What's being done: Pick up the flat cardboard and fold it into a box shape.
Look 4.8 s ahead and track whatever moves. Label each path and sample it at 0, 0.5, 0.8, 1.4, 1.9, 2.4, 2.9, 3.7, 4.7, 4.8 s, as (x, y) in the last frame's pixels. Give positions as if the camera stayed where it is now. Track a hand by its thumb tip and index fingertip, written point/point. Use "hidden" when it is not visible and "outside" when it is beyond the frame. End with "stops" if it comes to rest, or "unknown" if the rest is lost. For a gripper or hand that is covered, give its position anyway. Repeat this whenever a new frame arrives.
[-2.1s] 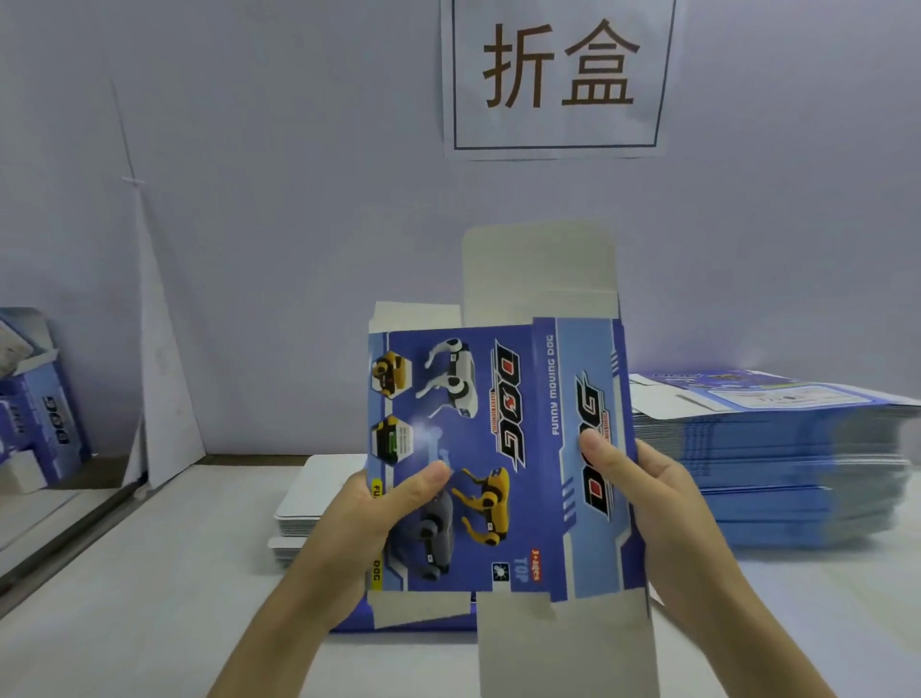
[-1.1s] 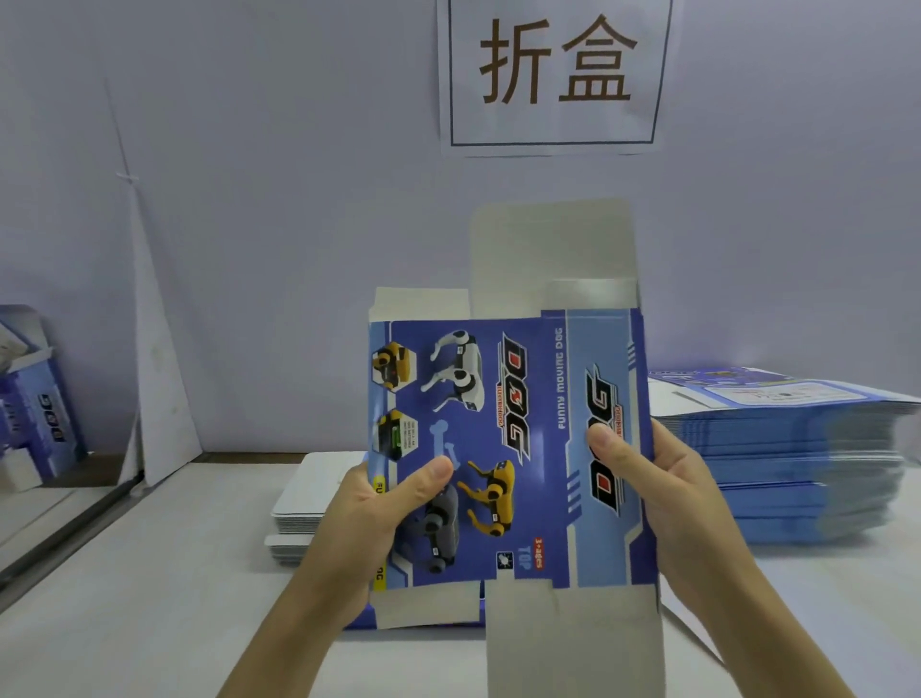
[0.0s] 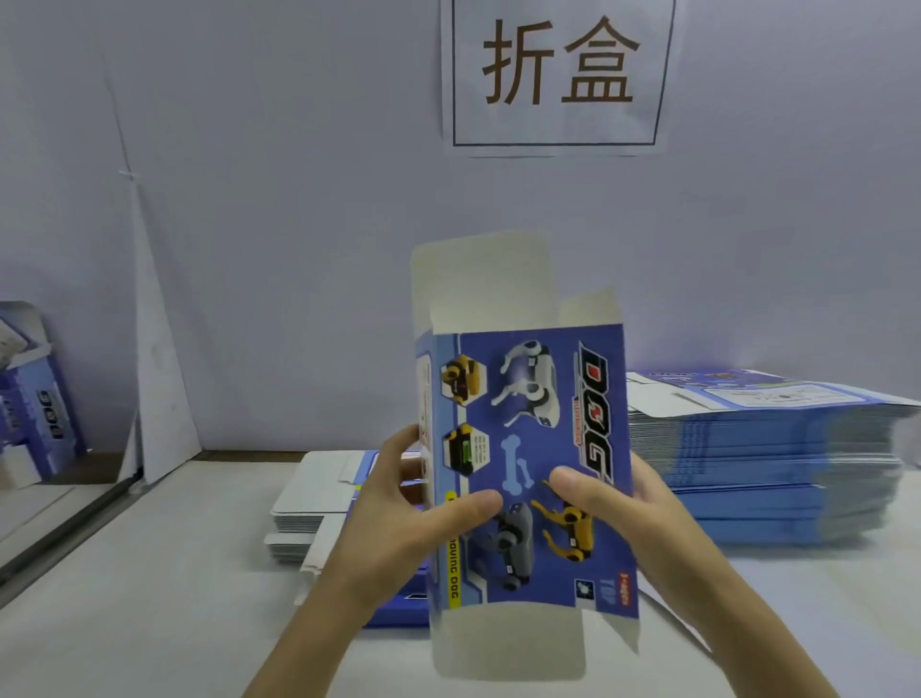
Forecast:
blue robot dog cardboard box: (524, 468) (491, 455) (470, 413) (408, 463) (502, 468) (502, 466) (546, 553) (535, 572) (544, 596) (536, 599)
left hand: (502, 506)/(457, 429) (457, 489)/(462, 448) (443, 454)/(385, 396) (444, 522)/(425, 396) (468, 455)/(431, 402) (438, 461)/(426, 406) (475, 536)/(467, 420) (467, 566)/(464, 465) (482, 515)/(456, 463) (470, 503)/(447, 470)
right hand: (561, 483)/(535, 428) (556, 467)/(552, 403) (549, 484)/(540, 431) (543, 494)/(525, 393) (542, 466)/(518, 445) (542, 473)/(521, 430) (581, 487)/(616, 344) (594, 504)/(605, 435) (595, 530)/(588, 442) (592, 535)/(580, 432)

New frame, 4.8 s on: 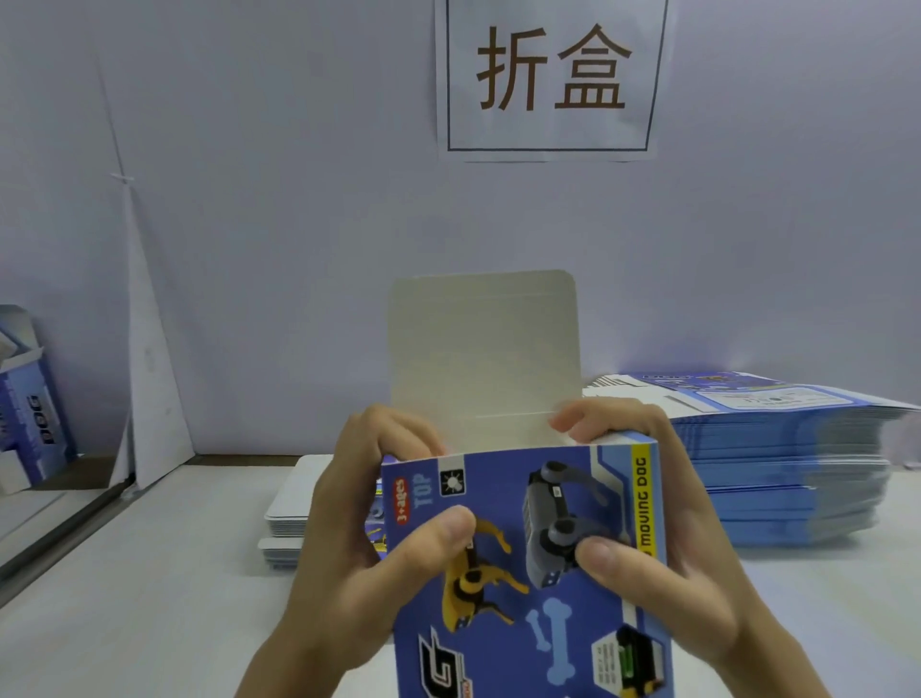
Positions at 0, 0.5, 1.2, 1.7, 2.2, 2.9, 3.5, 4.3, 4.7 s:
blue robot dog cardboard box: (530, 602) (526, 604) (507, 454) (461, 466) (446, 465) (460, 468) (445, 486) (417, 475) (425, 486)
left hand: (464, 507)/(441, 474) (457, 496)/(434, 497) (597, 568)/(430, 345) (508, 569)/(459, 359) (555, 578)/(504, 396) (552, 580)/(505, 389) (563, 578)/(538, 461) (539, 535)/(502, 427) (549, 563)/(528, 446)
right hand: (584, 537)/(572, 435) (574, 542)/(578, 463) (586, 474)/(607, 414) (646, 408)/(648, 372) (601, 435)/(565, 394) (690, 396)/(687, 349) (629, 426)/(606, 368) (550, 463)/(518, 393) (539, 467)/(520, 389)

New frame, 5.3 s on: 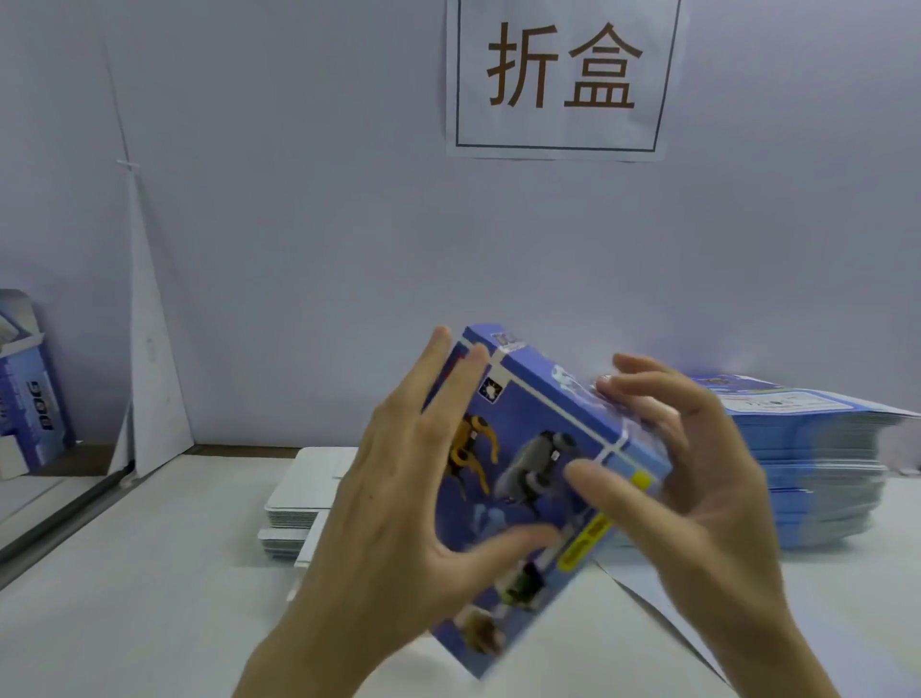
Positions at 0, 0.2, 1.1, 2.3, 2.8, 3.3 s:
blue robot dog cardboard box: (518, 496) (568, 562) (550, 600) (456, 467) (513, 450) (496, 454)
left hand: (572, 528)/(499, 336) (524, 502)/(474, 370) (471, 461)/(458, 440) (323, 399)/(373, 385) (433, 426)/(438, 394) (416, 443)/(412, 426)
right hand: (349, 425)/(381, 348) (630, 423)/(638, 416) (610, 482)/(597, 443) (562, 471)/(528, 433) (569, 465)/(570, 436) (579, 461)/(561, 458)

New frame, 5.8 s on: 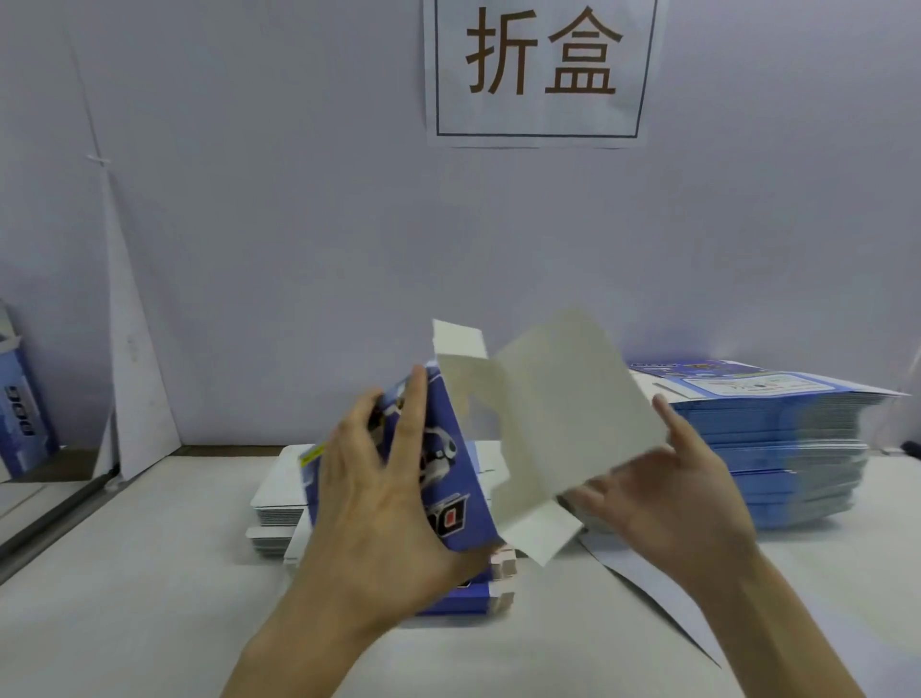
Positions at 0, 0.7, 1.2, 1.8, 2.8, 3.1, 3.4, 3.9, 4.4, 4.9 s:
blue robot dog cardboard box: (424, 468) (389, 480) (407, 497) (427, 500) (461, 491) (471, 488) (462, 489) (446, 513) (494, 474) (489, 472)
left hand: (514, 568)/(420, 362) (494, 565)/(439, 377) (515, 580)/(478, 390) (534, 600)/(484, 396) unknown
right hand: (631, 402)/(575, 392) (595, 421)/(572, 404) (584, 416)/(578, 365) (597, 430)/(558, 420) unknown

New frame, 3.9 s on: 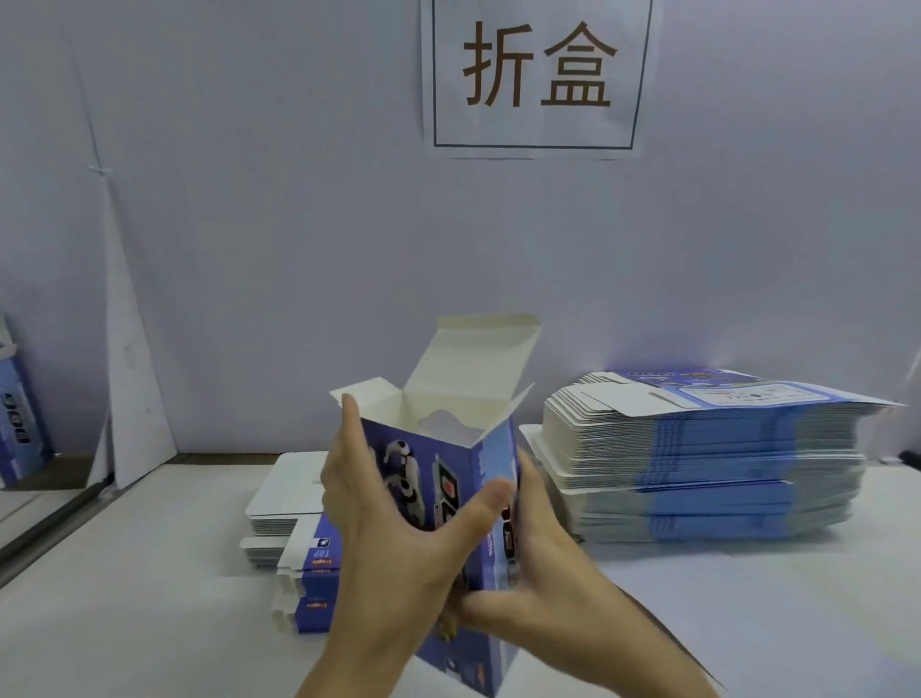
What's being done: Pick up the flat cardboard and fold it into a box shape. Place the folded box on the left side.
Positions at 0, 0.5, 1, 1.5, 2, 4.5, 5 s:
blue robot dog cardboard box: (439, 525) (488, 486) (483, 484) (488, 490) (461, 470) hidden hidden
blue robot dog cardboard box: (328, 504) (328, 504) (328, 504) (328, 504) (328, 504) (394, 499) (373, 446)
left hand: (507, 509)/(345, 376) (456, 469)/(435, 417) (444, 472)/(450, 442) (458, 479)/(409, 396) (410, 457)/(428, 447) (424, 605)/(415, 507) (331, 461)/(374, 429)
right hand: (442, 610)/(473, 434) (530, 499)/(522, 418) (530, 497)/(530, 412) (528, 493)/(505, 454) (537, 509)/(532, 398) (453, 618)/(457, 526) (506, 522)/(511, 452)

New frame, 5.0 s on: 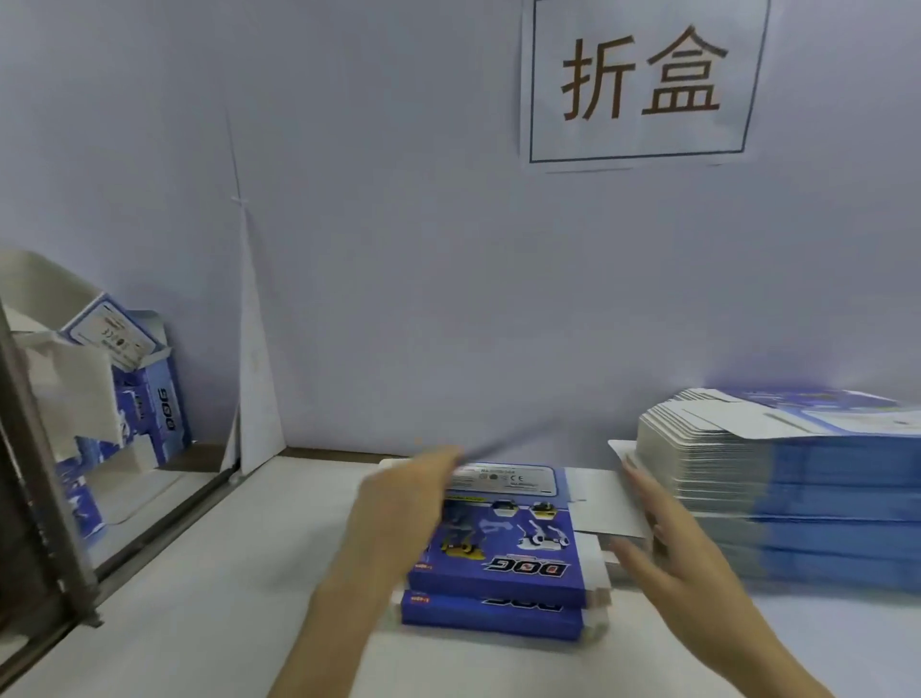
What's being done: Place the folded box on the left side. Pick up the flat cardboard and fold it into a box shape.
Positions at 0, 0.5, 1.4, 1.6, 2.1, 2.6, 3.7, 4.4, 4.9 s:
blue robot dog cardboard box: (482, 453) (514, 357) (593, 405) (588, 394) (587, 395) (582, 419) (588, 463) (632, 410) (596, 470)
left hand: (437, 464)/(476, 437) (413, 397)/(416, 382) (556, 473)/(472, 373) (567, 500)/(482, 393) (554, 476)/(502, 395) (516, 469)/(525, 471) (523, 467)/(520, 492) (591, 481)/(499, 363) (501, 445)/(503, 423)
right hand: (608, 540)/(615, 469) (620, 463)/(599, 451) (652, 470)/(647, 414) (651, 463)/(689, 379) (621, 469)/(701, 375) (659, 468)/(663, 412) (660, 468)/(643, 442) (646, 454)/(648, 424) (662, 456)/(670, 398)

